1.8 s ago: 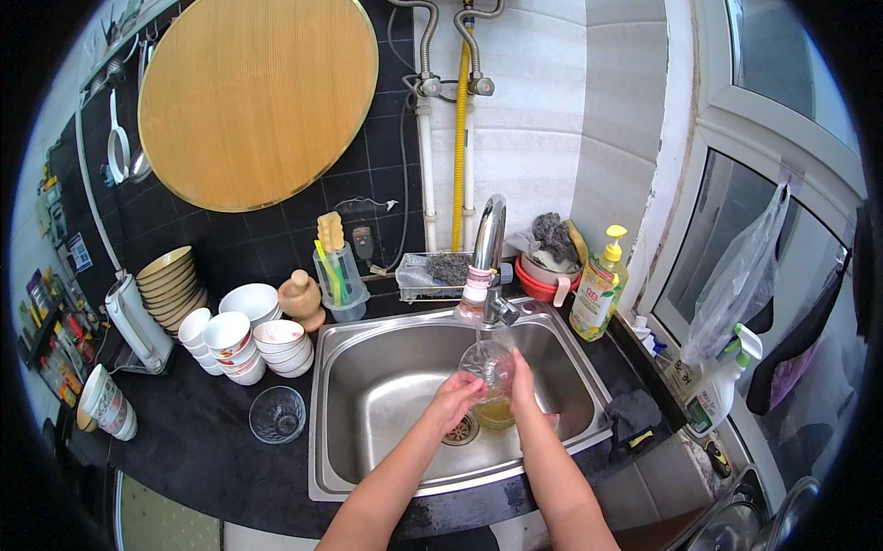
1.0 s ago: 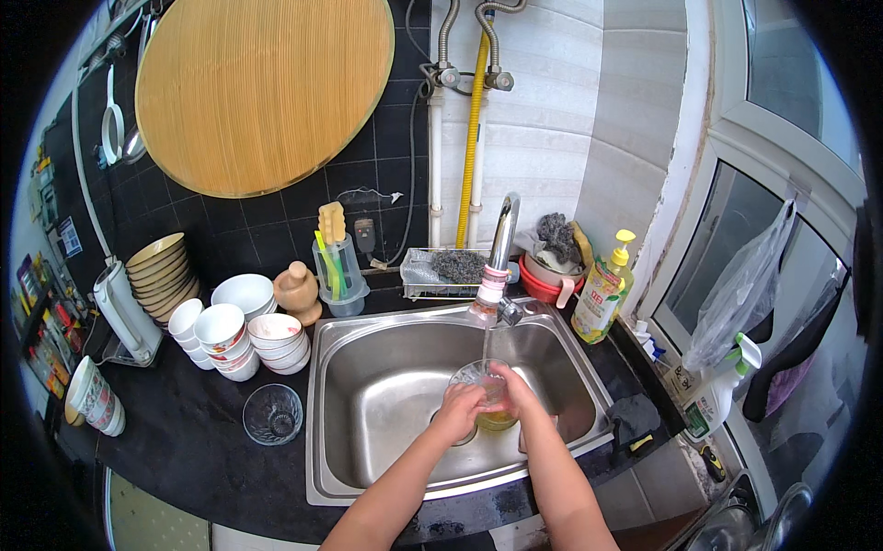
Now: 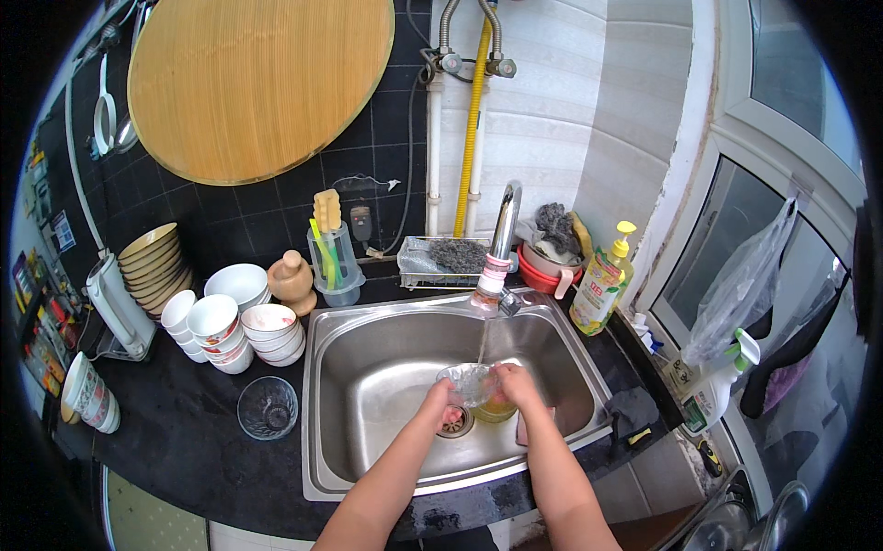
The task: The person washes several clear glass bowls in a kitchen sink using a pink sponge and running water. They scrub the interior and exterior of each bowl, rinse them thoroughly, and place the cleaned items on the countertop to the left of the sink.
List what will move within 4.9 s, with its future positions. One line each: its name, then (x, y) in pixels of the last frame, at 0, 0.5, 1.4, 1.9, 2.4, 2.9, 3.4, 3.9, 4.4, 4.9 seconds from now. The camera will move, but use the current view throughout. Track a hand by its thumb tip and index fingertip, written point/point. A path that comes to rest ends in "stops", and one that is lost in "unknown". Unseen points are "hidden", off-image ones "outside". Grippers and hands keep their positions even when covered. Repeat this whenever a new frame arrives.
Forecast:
clear glass bowl: (468, 384) (471, 371) (457, 358) (421, 367) (403, 372) (393, 374) (344, 379) (257, 397) (269, 401) (265, 404)
clear glass bowl: (494, 404) (494, 404) (493, 391) (493, 391) (480, 370) (475, 360) (472, 361) (472, 364) (472, 368) (478, 369)
left hand: (454, 384)/(459, 386) (450, 380)/(447, 356) (440, 362)/(444, 330) (405, 377)/(420, 345) (383, 379)/(400, 346) (371, 381)/(390, 347) (319, 374)/(319, 351) (242, 401)/(236, 394) (255, 404)/(243, 403) (249, 406)/(228, 392)
right hand: (498, 364)/(492, 369) (486, 383)/(484, 376) (485, 412)/(487, 406) (494, 378)/(496, 378) (503, 353)/(493, 355) (504, 351)/(497, 352) (505, 351)/(498, 355) (505, 350)/(499, 355) (503, 352)/(497, 358) (509, 359)/(505, 361)

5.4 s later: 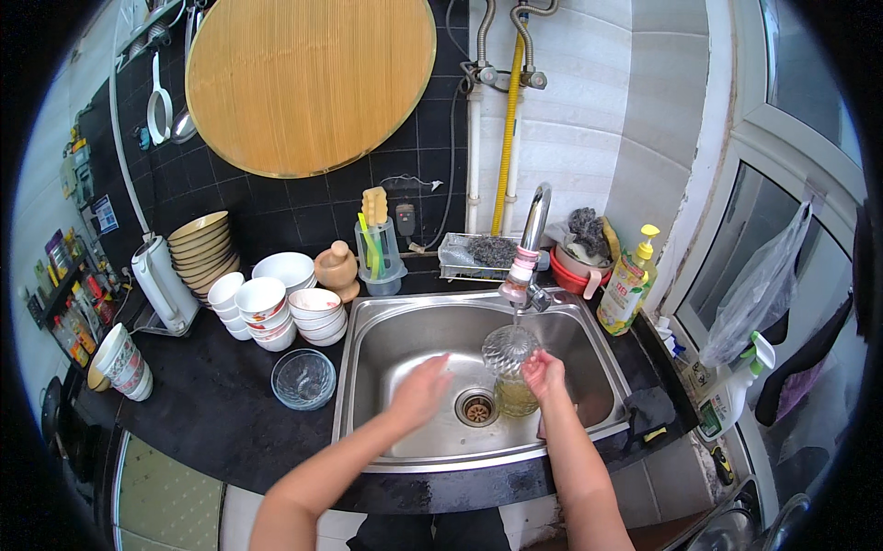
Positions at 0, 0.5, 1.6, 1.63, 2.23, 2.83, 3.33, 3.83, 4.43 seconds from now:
clear glass bowl: (510, 353) (506, 353) (516, 353) (518, 352) (500, 364) (486, 354) (507, 368) (509, 375) (485, 356)
left hand: (450, 377)/(446, 357) (518, 343)/(513, 327) (501, 366)/(497, 362) (500, 364)/(495, 360) (480, 360)/(481, 362) (474, 362)/(463, 353) (498, 375)/(496, 372) (496, 374)/(501, 382) (476, 375)/(462, 347)
right hand: (541, 349)/(538, 353) (524, 343)/(514, 347) (535, 339)/(521, 339) (530, 342)/(517, 341) (488, 402)/(485, 372) (500, 372)/(512, 348) (528, 372)/(527, 369) (531, 373)/(532, 376) (504, 402)/(509, 401)

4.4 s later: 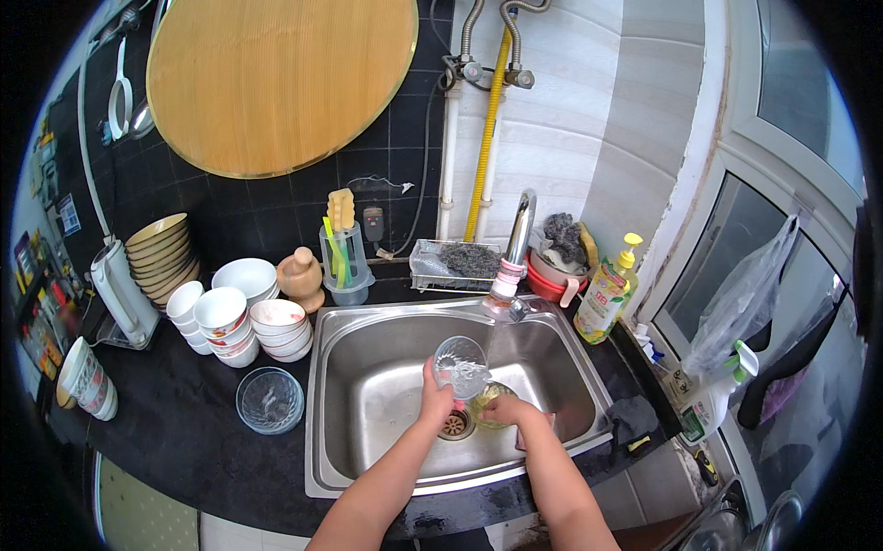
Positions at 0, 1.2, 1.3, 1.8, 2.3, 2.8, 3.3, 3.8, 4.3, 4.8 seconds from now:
clear glass bowl: (459, 368) (399, 365) (392, 367) (359, 360) (280, 373) (265, 392) (268, 396) stops
clear glass bowl: (493, 405) (486, 383) (480, 384) (476, 375) (477, 378) (475, 377) (477, 377) (483, 373) (484, 362) (491, 371)
left hand: (450, 388)/(434, 359) (376, 377)/(391, 345) (368, 378)/(382, 347) (333, 377)/(338, 342) (259, 388)/(259, 357) (246, 398)/(240, 387) (250, 399)/(231, 388) (245, 384)/(222, 380) (399, 392)/(392, 381) (460, 367)/(454, 364)
right hand: (480, 414)/(485, 412) (501, 362)/(491, 364) (499, 362)/(489, 364) (498, 357)/(489, 359) (498, 357)/(489, 359) (499, 357)/(489, 360) (498, 357)/(489, 359) (507, 355)/(498, 356) (513, 352)/(506, 349) (508, 355)/(500, 361)

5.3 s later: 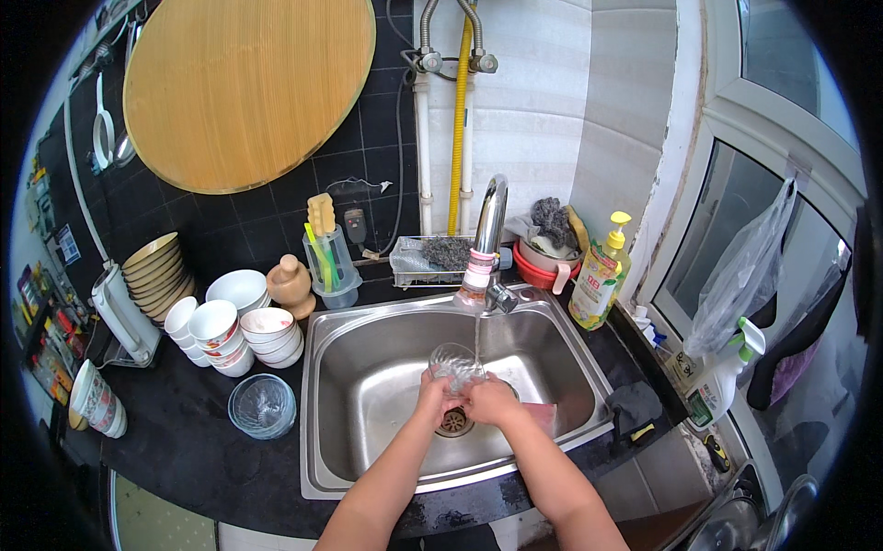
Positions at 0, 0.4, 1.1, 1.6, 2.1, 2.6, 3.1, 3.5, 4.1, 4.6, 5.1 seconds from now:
clear glass bowl: (455, 369) (465, 370) (463, 369) (470, 368) (482, 383) (476, 367) (463, 354) (456, 353) (445, 350) (397, 355) (368, 365)
clear glass bowl: (499, 398) (499, 398) (499, 398) (499, 398) (499, 398) (499, 398) (486, 403) (487, 401) (491, 381) (472, 370) (473, 372)
left hand: (451, 381)/(443, 369) (456, 380)/(446, 363) (452, 380)/(440, 357) (486, 417)/(480, 379) (484, 401)/(481, 396) (462, 377)/(462, 378) (447, 363)/(451, 364) (441, 360)/(445, 362) (430, 358)/(432, 360) (382, 357)/(386, 360) (356, 372)/(358, 377)
right hand: (466, 405)/(462, 392) (471, 402)/(454, 376) (486, 363)/(491, 365) (494, 361)/(495, 353) (506, 353)/(514, 371) (504, 349)/(506, 355) (488, 395)/(490, 392) (483, 415)/(487, 410) (500, 359)/(493, 363) (496, 351)/(485, 351) (494, 351)/(485, 350)

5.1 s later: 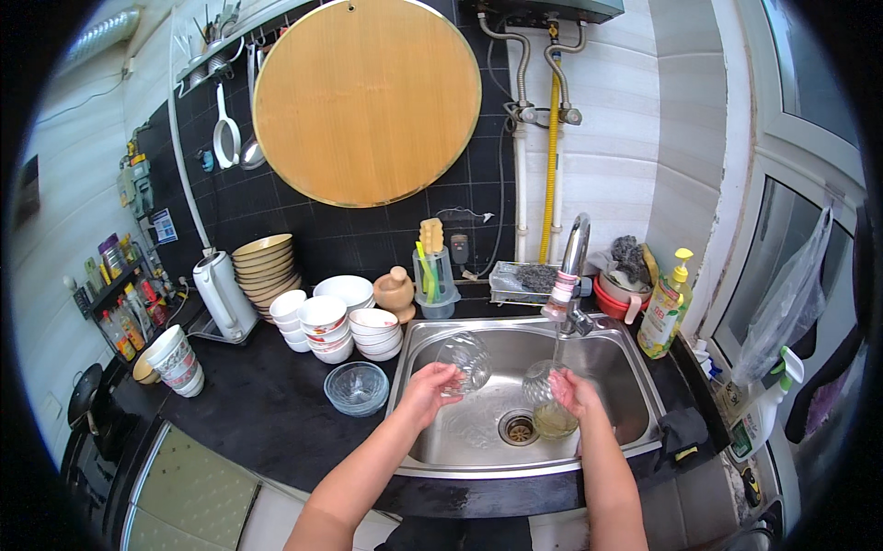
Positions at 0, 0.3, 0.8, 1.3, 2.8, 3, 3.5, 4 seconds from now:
clear glass bowl: (461, 364) (417, 362) (350, 382) stops
left hand: (450, 366)/(452, 372) (413, 392)/(407, 387) (355, 402)/(352, 401) (359, 405)/(361, 404) (544, 387)/(541, 385) (551, 394)/(545, 390) (549, 409)/(548, 403) (539, 395)/(526, 384)
right hand: (569, 371)/(561, 370) (570, 372)/(561, 371) (568, 371)/(560, 369) (568, 371)/(560, 369) (580, 365)/(569, 370) (557, 365)/(565, 359) (567, 381)/(571, 372) (551, 394)/(555, 387)

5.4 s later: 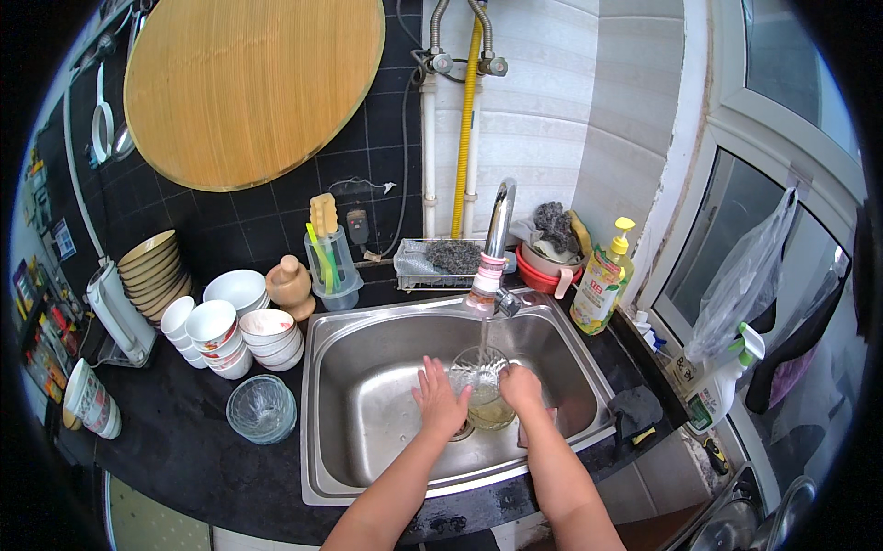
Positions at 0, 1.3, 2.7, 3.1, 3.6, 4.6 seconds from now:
clear glass bowl: (480, 373) (455, 367) (456, 337) (419, 346) (394, 351) (348, 357)
clear glass bowl: (490, 409) (487, 408) (493, 392) (493, 383) (490, 382) (482, 386)
left hand: (468, 389)/(443, 367) (453, 390)/(439, 371) (427, 352)/(444, 315) (394, 359)/(417, 324) (375, 361)/(396, 327) (314, 366)/(313, 340)
right hand: (502, 369)/(507, 371) (480, 408)/(484, 409) (488, 377)/(486, 382) (491, 362)/(483, 363) (489, 360)/(482, 361) (484, 366)/(476, 365)

